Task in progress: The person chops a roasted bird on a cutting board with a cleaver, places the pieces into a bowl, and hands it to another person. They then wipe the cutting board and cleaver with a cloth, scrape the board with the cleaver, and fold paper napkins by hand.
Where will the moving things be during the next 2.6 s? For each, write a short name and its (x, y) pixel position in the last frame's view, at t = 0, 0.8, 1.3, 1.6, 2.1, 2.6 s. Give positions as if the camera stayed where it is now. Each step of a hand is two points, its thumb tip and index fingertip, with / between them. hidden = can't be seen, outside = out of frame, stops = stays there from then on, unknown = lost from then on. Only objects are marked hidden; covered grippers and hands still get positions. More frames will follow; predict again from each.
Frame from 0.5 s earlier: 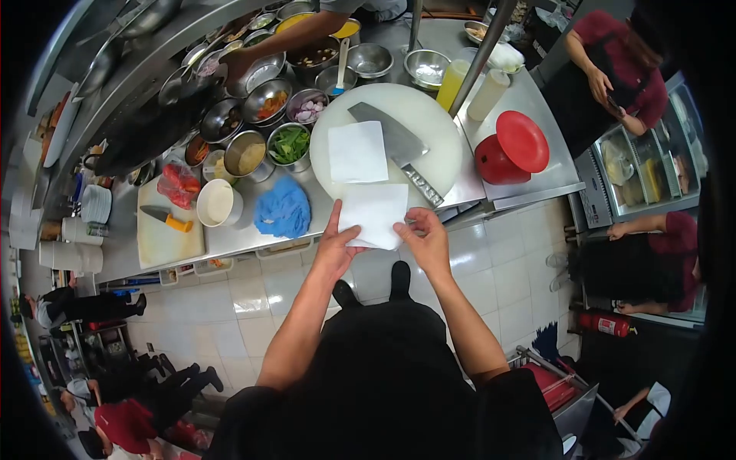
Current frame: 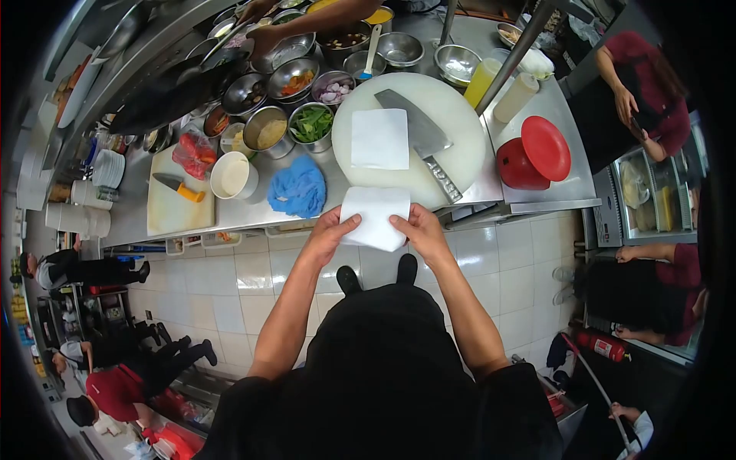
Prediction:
white paper napkin: (375, 216) (372, 217) (371, 205) (360, 189) (369, 194) (378, 186)
left hand: (359, 215)/(363, 207) (358, 204)/(362, 198) (348, 205)/(343, 187) (343, 188)/(353, 173) (361, 195)/(372, 190) (366, 185)/(377, 181)
right hand: (393, 214)/(392, 212) (399, 202)/(390, 191) (390, 213)/(390, 201) (387, 198)/(386, 197) (378, 209)/(380, 192) (383, 198)/(385, 188)

